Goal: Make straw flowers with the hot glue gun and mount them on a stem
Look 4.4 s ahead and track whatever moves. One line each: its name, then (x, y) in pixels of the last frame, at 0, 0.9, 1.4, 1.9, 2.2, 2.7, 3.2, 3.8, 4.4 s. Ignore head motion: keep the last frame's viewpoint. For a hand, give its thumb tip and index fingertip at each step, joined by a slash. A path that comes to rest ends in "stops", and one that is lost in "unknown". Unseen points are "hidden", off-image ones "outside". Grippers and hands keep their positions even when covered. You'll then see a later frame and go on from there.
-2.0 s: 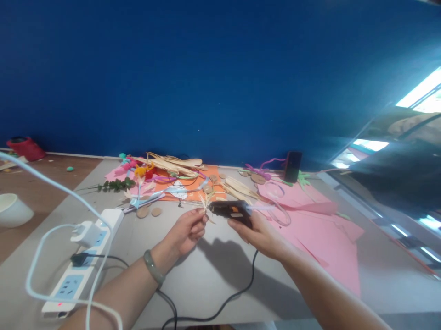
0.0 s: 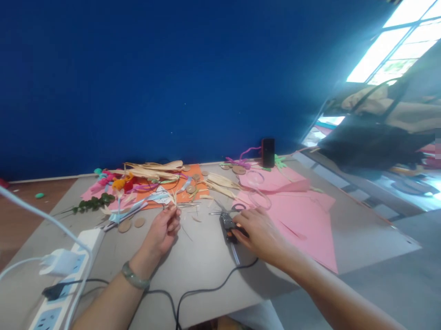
pale straw flower: (174, 199) (180, 203) (181, 203) (185, 205) (186, 206) (191, 208) stops
left hand: (177, 206)/(174, 211) (183, 208)/(180, 209) (181, 209)/(181, 210) (186, 210)/(188, 215) (187, 212)/(189, 217) (191, 214)/(193, 221) (192, 215)/(193, 223) stops
right hand: (236, 229)/(236, 228) (199, 213)/(196, 209) (194, 211)/(194, 208) (193, 209)/(196, 210) (194, 210)/(197, 210) (195, 210)/(197, 213) (196, 211)/(196, 214) stops

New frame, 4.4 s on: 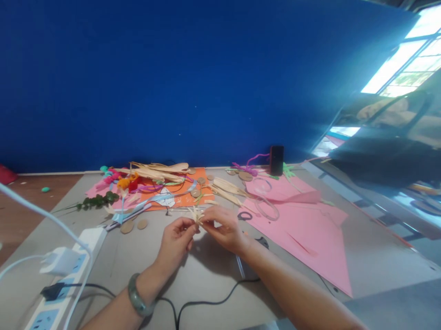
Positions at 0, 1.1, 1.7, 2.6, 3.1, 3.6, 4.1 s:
left hand: (197, 224)/(194, 227) (191, 224)/(189, 225) (190, 227)/(187, 227) (190, 231)/(189, 230) (189, 225)/(185, 225) (193, 229)/(193, 227) (193, 233)/(198, 226)
right hand: (202, 221)/(200, 222) (196, 226)/(197, 228) (198, 226)/(198, 229) (198, 227)/(196, 228) (196, 227)/(192, 229) (196, 225)/(193, 230) (199, 223)/(196, 222)

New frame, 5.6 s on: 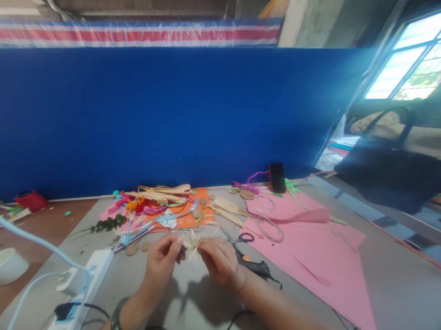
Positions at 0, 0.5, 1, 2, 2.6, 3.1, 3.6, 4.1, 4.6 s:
pale straw flower: (192, 246) (200, 230) (197, 234) (198, 234) (198, 235) (197, 234) (201, 230) (202, 223) (200, 224)
left hand: (182, 237)/(183, 252) (190, 215)/(196, 222) (193, 225)/(190, 231) (194, 226)/(193, 230) (193, 228)/(191, 234) (192, 225)/(193, 228) (202, 237)/(202, 236) (201, 233)/(198, 229) (199, 232)/(195, 231)
right hand: (203, 251)/(197, 249) (208, 237)/(202, 236) (206, 241)/(200, 239) (206, 240)/(200, 239) (207, 241)/(200, 240) (206, 241)/(201, 238) (208, 238)/(205, 238) (205, 226)/(206, 230) (203, 230)/(203, 233)

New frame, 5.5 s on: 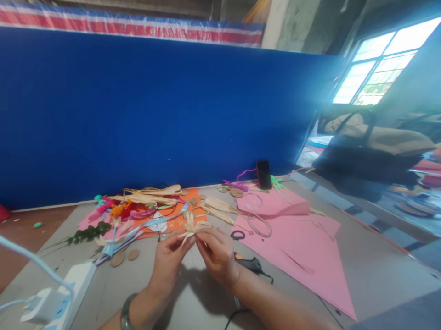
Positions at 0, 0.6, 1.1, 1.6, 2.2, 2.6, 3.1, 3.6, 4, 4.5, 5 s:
pale straw flower: (191, 228) (186, 222) (185, 221) (186, 223) (191, 227) (189, 226) (194, 231) (195, 236) (195, 236) (196, 247) (198, 252)
left hand: (193, 239)/(195, 234) (184, 230)/(185, 228) (183, 229)/(183, 228) (182, 228)/(181, 227) (189, 232)/(187, 234) (188, 231)/(186, 236) (191, 239)/(190, 236) (192, 245)/(192, 241) (194, 244)/(193, 238) (198, 251)/(197, 254) (199, 257)/(192, 259)
right hand: (199, 239)/(194, 237) (196, 248)/(183, 229) (197, 252)/(182, 229) (195, 241)/(189, 230) (197, 227)/(201, 237) (194, 232)/(198, 240) (198, 239)/(198, 237) (196, 253)/(191, 248) (194, 252)/(189, 249) (196, 240)/(195, 237) (199, 231)/(198, 239)

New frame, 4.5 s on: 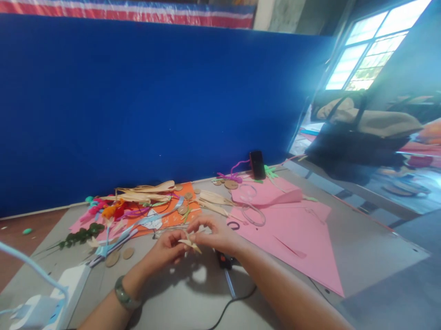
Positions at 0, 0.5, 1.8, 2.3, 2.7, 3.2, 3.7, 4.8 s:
pale straw flower: (189, 242) (191, 246) (189, 253) (188, 253) (186, 244) (183, 243) (185, 251) (184, 254)
left hand: (192, 245)/(191, 248) (192, 251)/(186, 254) (189, 261)/(188, 260) (189, 261)/(187, 259) (187, 249)/(186, 248) (186, 248)/(185, 248) (185, 259)/(183, 252) (185, 256)/(181, 257)
right hand: (189, 235)/(188, 232) (191, 225)/(191, 233) (187, 240)/(194, 240) (186, 241)/(192, 242) (189, 224)/(189, 232) (191, 228)/(190, 229) (188, 242)/(190, 242) (194, 248)/(197, 252)

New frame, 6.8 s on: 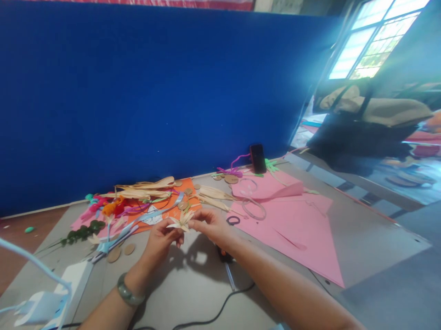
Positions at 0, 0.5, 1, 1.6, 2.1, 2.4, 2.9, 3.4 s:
black hot glue gun: (226, 255) (226, 255) (226, 255) (226, 255) (226, 255) (226, 255) (224, 245) (235, 222)
right hand: (187, 222)/(190, 225) (189, 222)/(195, 228) (188, 223)/(194, 228) (188, 224)/(194, 230) (190, 230)/(194, 235) (199, 232)/(197, 226) (241, 252)/(231, 244) (236, 236)/(234, 234)

